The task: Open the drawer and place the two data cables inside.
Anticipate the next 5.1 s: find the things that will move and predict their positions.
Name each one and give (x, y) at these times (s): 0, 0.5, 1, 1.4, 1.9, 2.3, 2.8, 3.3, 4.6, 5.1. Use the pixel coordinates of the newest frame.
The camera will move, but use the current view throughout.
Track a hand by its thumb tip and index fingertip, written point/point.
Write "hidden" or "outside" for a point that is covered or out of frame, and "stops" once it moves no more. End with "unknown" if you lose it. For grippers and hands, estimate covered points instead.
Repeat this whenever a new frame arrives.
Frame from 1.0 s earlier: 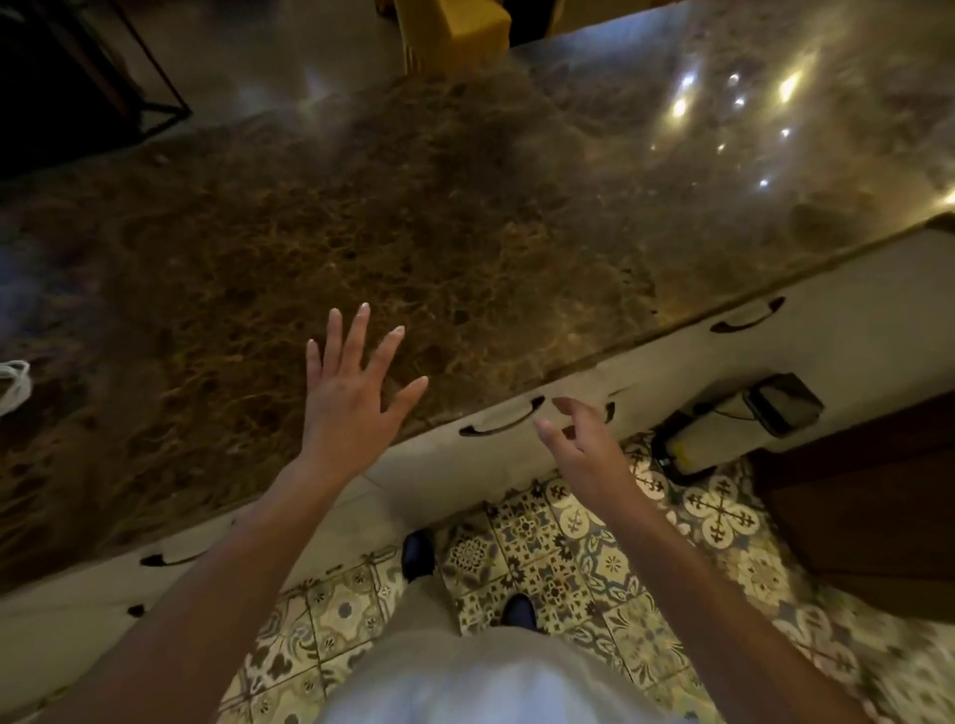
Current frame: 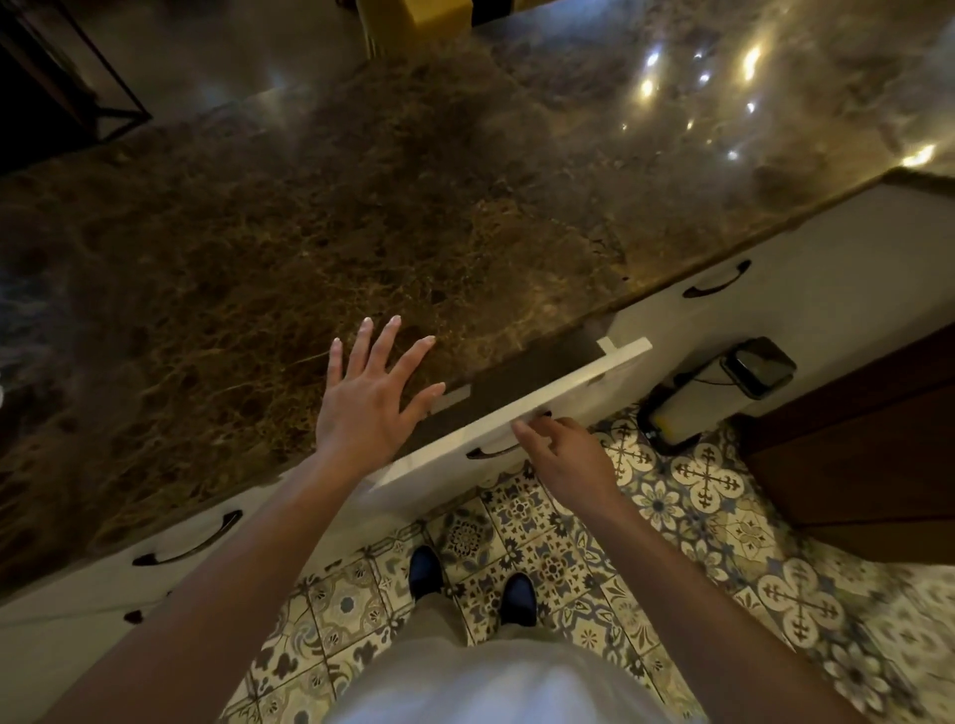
white drawer with black handle: (504, 418) (515, 462) (527, 480) (528, 487) (531, 480) stops
coiled white data cable: outside outside outside outside outside outside outside outside outside (14, 438)
left hand: (437, 382)/(423, 334) (439, 381)/(423, 335) (437, 384)/(419, 338) (436, 385)/(419, 339) (348, 386)/(358, 362) (86, 500)/(96, 469) outside outside outside outside
right hand: (518, 417)/(521, 428) (576, 478)/(559, 514) (596, 523)/(607, 585) (608, 544)/(600, 595) (598, 487)/(590, 516) (361, 457)/(372, 452) (45, 449)/(74, 407) outside outside (46, 403)/(57, 387)

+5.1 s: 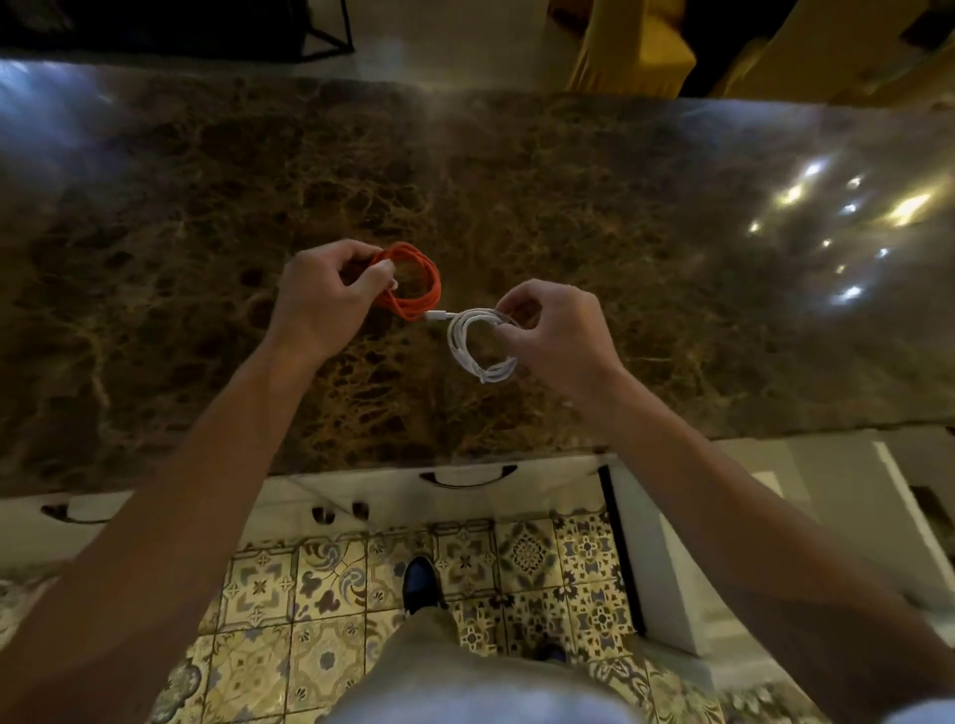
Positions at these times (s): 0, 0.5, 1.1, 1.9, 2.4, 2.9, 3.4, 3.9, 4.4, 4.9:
white drawer with black handle: (776, 560) (776, 560) (776, 560) (776, 560) (776, 560) (776, 560) (787, 544) (779, 503) (769, 463) (770, 456)
coiled red data cable: (407, 281) (646, 425) (769, 519) (730, 533) (747, 546) (774, 566) (774, 566) (774, 566) (774, 566) hidden
coiled white data cable: (482, 343) (792, 487) (860, 551) (809, 541) (838, 545) (833, 568) (833, 568) (833, 568) (833, 568) hidden
left hand: (388, 254)/(385, 251) (622, 399)/(617, 364) (750, 502)/(746, 468) (718, 536)/(715, 516) (742, 535)/(723, 504) (855, 632)/(795, 544) (870, 692)/(828, 612) (811, 571)/(779, 508) (756, 462)/(736, 415) (743, 438)/(718, 396)
right hand: (495, 321)/(501, 309) (781, 456)/(783, 440) (852, 530)/(848, 516) (803, 530)/(790, 519) (801, 512)/(811, 519) outside (941, 613)/outside (900, 524)/(938, 479) (862, 441)/(881, 400) (829, 428)/(855, 395)

